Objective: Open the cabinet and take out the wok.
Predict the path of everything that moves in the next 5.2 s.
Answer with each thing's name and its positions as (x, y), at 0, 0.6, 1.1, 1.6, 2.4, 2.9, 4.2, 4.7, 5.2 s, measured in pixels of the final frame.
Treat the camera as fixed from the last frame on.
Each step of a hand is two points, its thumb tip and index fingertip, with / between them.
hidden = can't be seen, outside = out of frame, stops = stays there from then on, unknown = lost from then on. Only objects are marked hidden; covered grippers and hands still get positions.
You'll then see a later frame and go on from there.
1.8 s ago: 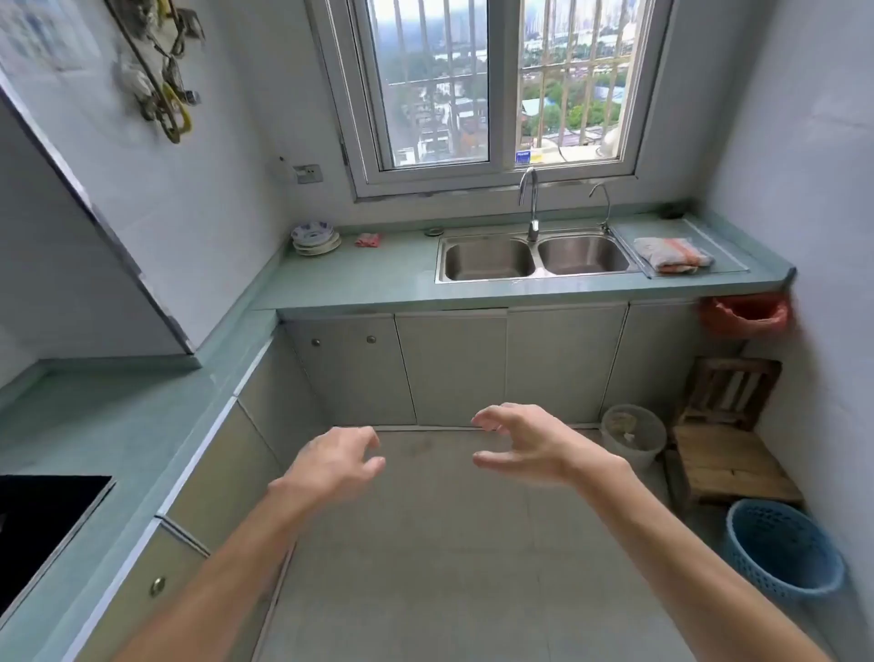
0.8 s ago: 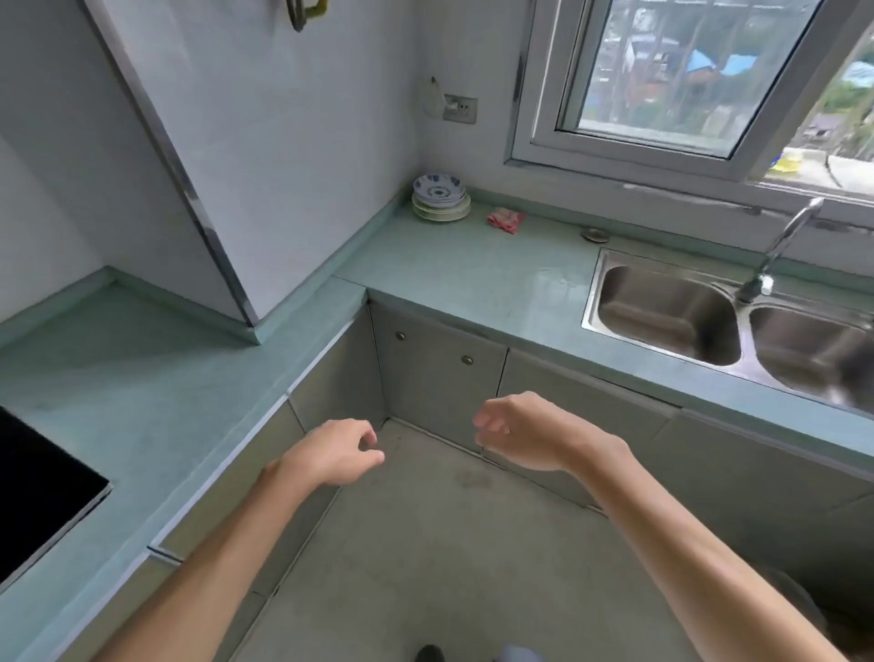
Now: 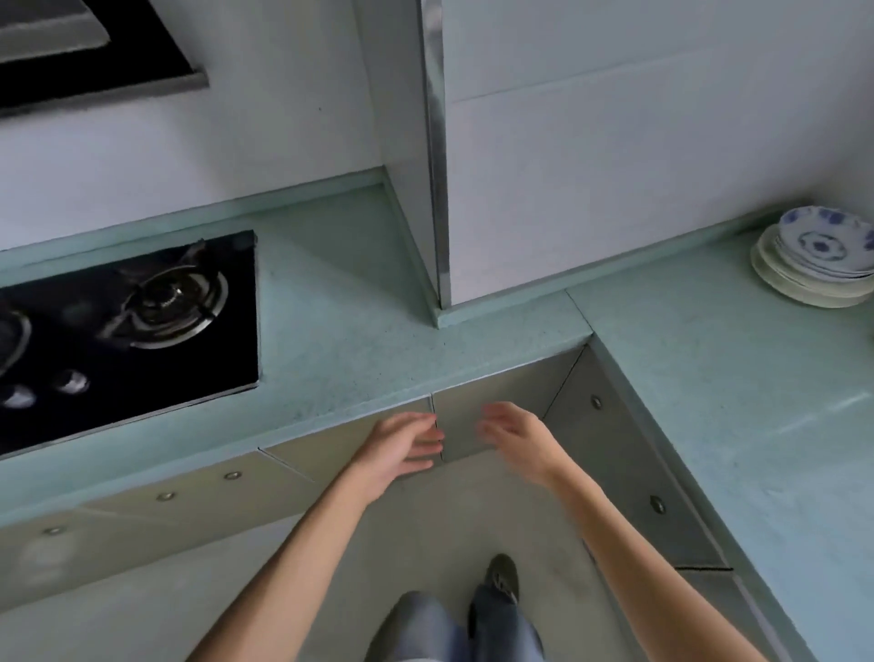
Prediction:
black wok with long handle: hidden hidden hidden (378, 414) (378, 414) (378, 414) (378, 401) (381, 394) (384, 404)
olive-gray cabinet door: (348, 457) (348, 457) (361, 451) (338, 480) (301, 541) (285, 547) stops
olive-gray cabinet door: (498, 399) (498, 399) (516, 399) (540, 416) (569, 439) (598, 447) stops
left hand: (434, 421)/(438, 422) (409, 391)/(409, 391) (416, 408)/(417, 420) (409, 496)/(408, 512) (282, 642)/(254, 653) (354, 586)/(333, 564) (365, 455)/(358, 445) (367, 457)/(373, 452) (367, 423)/(363, 425)
right hand: (483, 427)/(482, 413) (442, 395)/(433, 386) (442, 395)/(444, 413) (500, 466)/(513, 484) (609, 530)/(625, 498) (469, 557)/(457, 541) (389, 447)/(384, 443) (377, 428)/(378, 433) (403, 451)/(407, 453)

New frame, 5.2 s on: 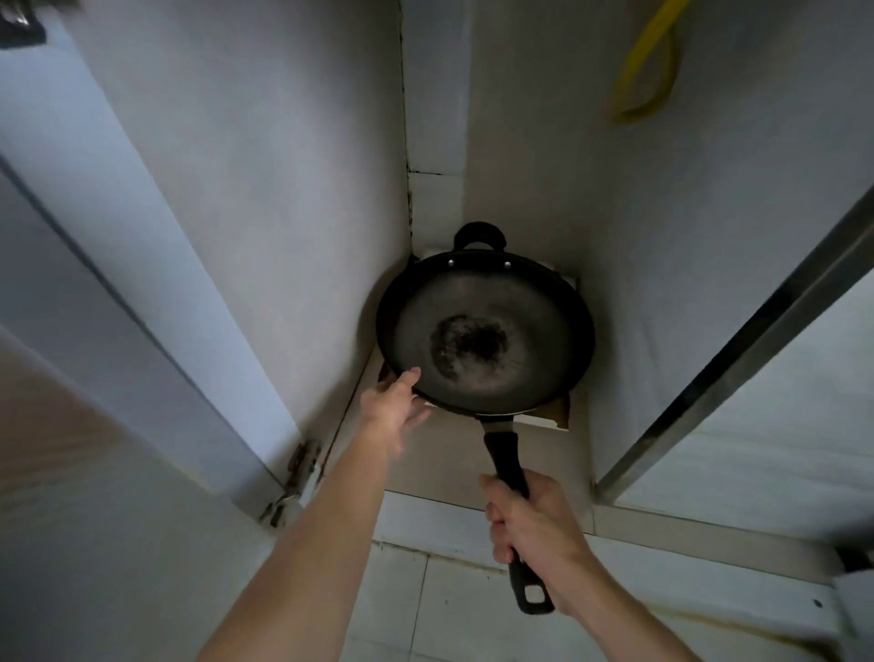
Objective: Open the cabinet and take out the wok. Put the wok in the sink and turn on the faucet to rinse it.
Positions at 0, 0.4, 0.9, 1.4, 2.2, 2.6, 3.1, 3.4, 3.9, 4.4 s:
black wok with long handle: (485, 334) (506, 339) hidden hidden hidden hidden hidden hidden hidden hidden
olive-gray cabinet door: (102, 525) (102, 525) (102, 525) (102, 525) (102, 525) (102, 525) (102, 525) (102, 525) (102, 525) outside
left hand: (422, 373)/(410, 378) (412, 449)/(396, 438) unknown
right hand: (479, 484)/(489, 496) (535, 637)/outside unknown

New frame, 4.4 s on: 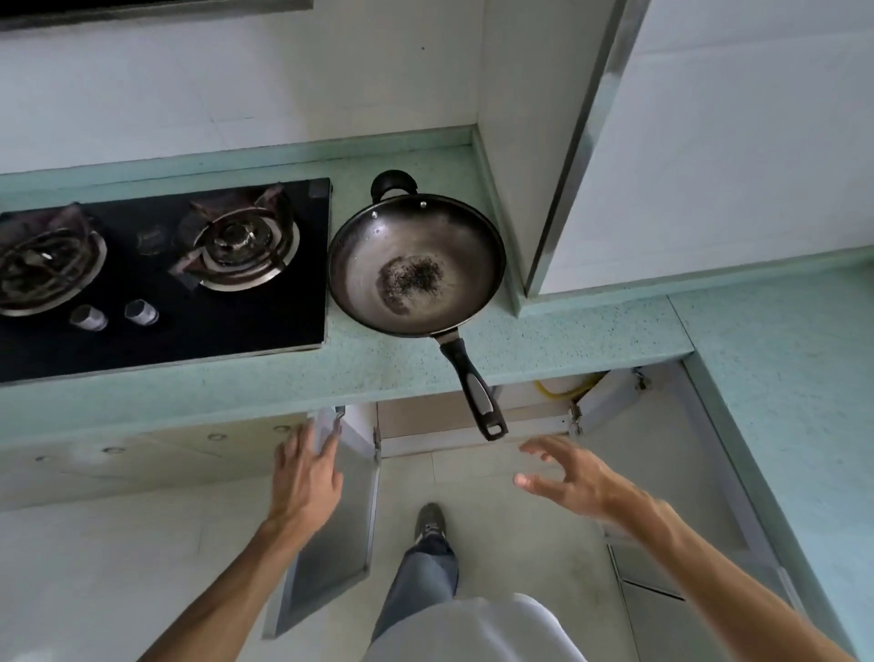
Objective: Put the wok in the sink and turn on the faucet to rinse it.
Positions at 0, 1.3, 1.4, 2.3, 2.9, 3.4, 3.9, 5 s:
black wok with long handle: (417, 266) (417, 266) (417, 266) (417, 266) (417, 266) (418, 266) (416, 269) (515, 431)
olive-gray cabinet door: (332, 525) (377, 486) (382, 480) (408, 431) (401, 421) (391, 433) stops
olive-gray cabinet door: (655, 457) (663, 464) (666, 468) (571, 414) (559, 408) (575, 407) stops
left hand: (328, 482)/(325, 444) (460, 575)/(445, 561) (473, 568)/(461, 554) (474, 447)/(478, 426) (454, 401)/(469, 395) (403, 343)/(406, 352) (398, 331)/(396, 329) (503, 569)/(495, 540)
right hand: (516, 475)/(522, 450) (714, 588)/(741, 582) (722, 576)/(753, 587) (568, 458)/(563, 434) (541, 432)/(540, 402) (466, 365)/(475, 402) (456, 386)/(466, 395) outside

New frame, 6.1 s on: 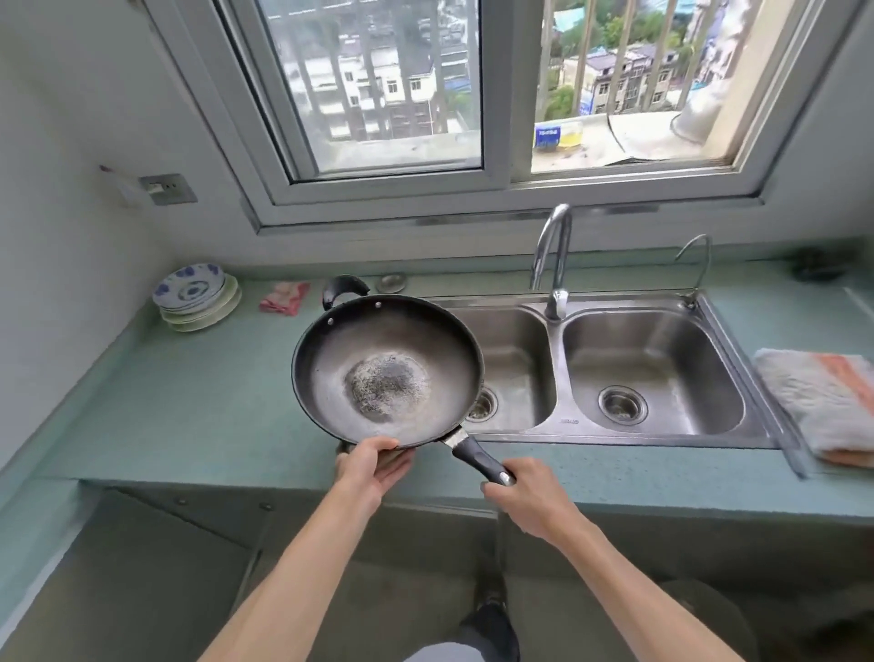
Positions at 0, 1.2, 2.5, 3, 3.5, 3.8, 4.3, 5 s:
black wok with long handle: (388, 373) (492, 347) (497, 340) (497, 340) (497, 340) (497, 340) (488, 346) (487, 354)
left hand: (398, 447)/(390, 440) (462, 408)/(456, 410) (569, 288)/(573, 274) (560, 287)/(564, 272) (517, 334)/(523, 337) (459, 401)/(452, 395) (445, 402)/(434, 397) (454, 426)/(447, 416)
right hand: (491, 487)/(508, 496) (538, 440)/(550, 449) (571, 321)/(561, 321) (576, 308)/(567, 307) (572, 354)/(564, 360) (555, 417)/(557, 428) (546, 442)/(550, 432) (551, 447)/(560, 439)

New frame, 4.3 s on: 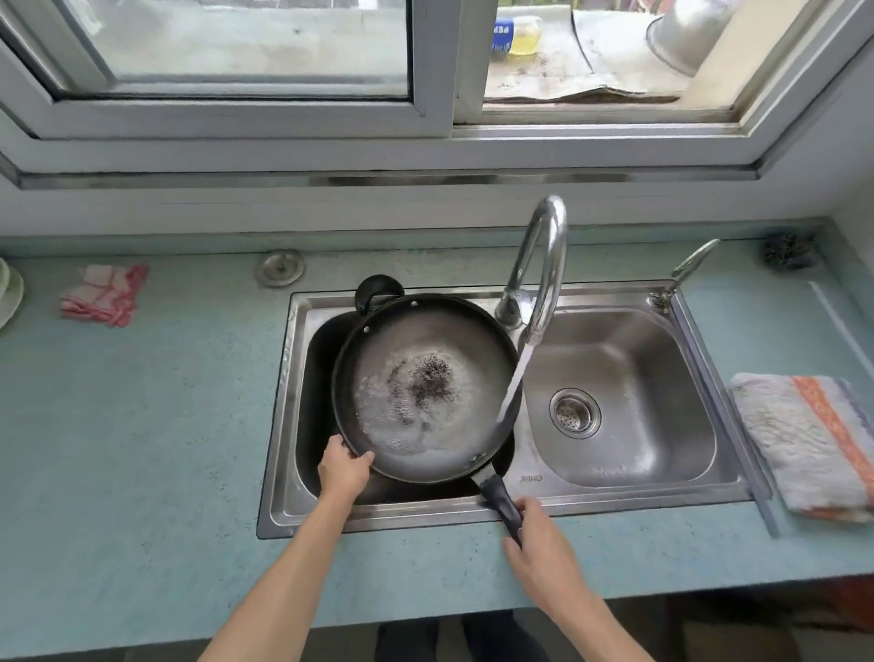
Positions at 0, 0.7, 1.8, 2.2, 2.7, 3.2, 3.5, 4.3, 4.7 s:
black wok with long handle: (426, 389) (425, 396) (427, 402) (419, 406) (425, 430) (427, 429) (438, 411) (440, 388) (430, 394)
left hand: (371, 456)/(355, 446) (383, 480)/(374, 467) (360, 461)/(360, 454) (339, 455)/(336, 449) (347, 428)/(332, 436) (345, 431)/(329, 438) (364, 414)/(339, 417) (348, 437)/(333, 430) (354, 474)/(345, 463)
right hand: (509, 537)/(512, 518) (515, 541)/(526, 530) (535, 522)/(538, 512) (530, 521)/(535, 510) (532, 511)/(555, 527) (536, 516)/(554, 528) (537, 520)/(555, 529) (548, 493)/(581, 508) (565, 476)/(581, 484)

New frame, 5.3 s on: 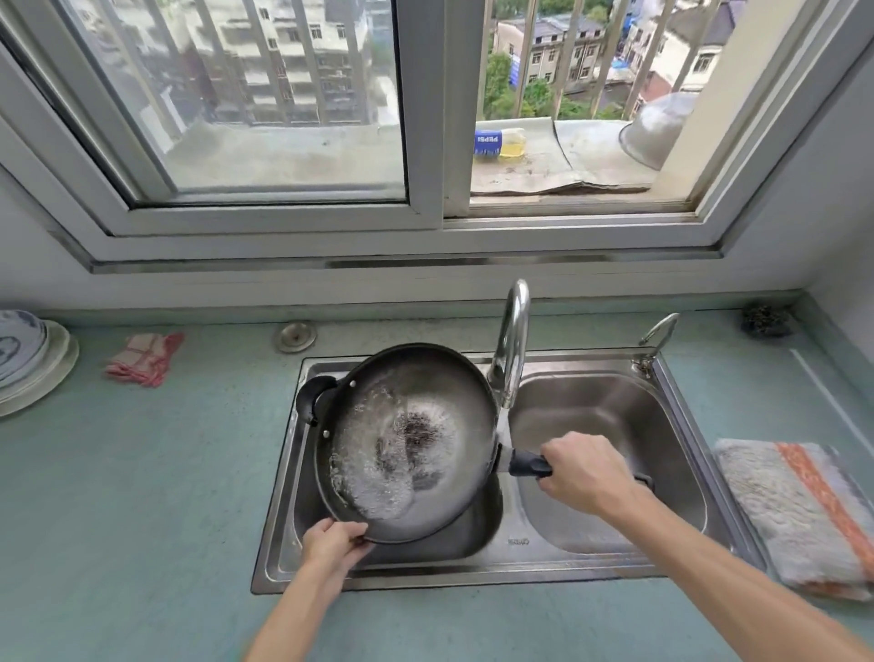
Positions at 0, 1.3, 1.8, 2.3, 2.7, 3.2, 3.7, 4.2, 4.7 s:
black wok with long handle: (407, 444) (444, 459) (442, 472) (433, 481) (441, 480) (404, 477) (385, 482) (410, 478) (426, 479)
left hand: (366, 539)/(354, 528) (377, 508)/(370, 498) (383, 524)/(383, 509) (384, 535)/(390, 516) (387, 545)/(389, 530) (331, 500)/(324, 492) (323, 459)/(308, 473) (328, 466)/(318, 467) (338, 531)/(344, 506)
right hand: (552, 470)/(560, 469) (563, 519)/(587, 516) (539, 517)/(571, 510) (499, 516)/(518, 526) (488, 527)/(507, 523) (510, 561)/(546, 571) (487, 583)/(520, 602) (500, 548)/(528, 593) (514, 574)/(558, 613)

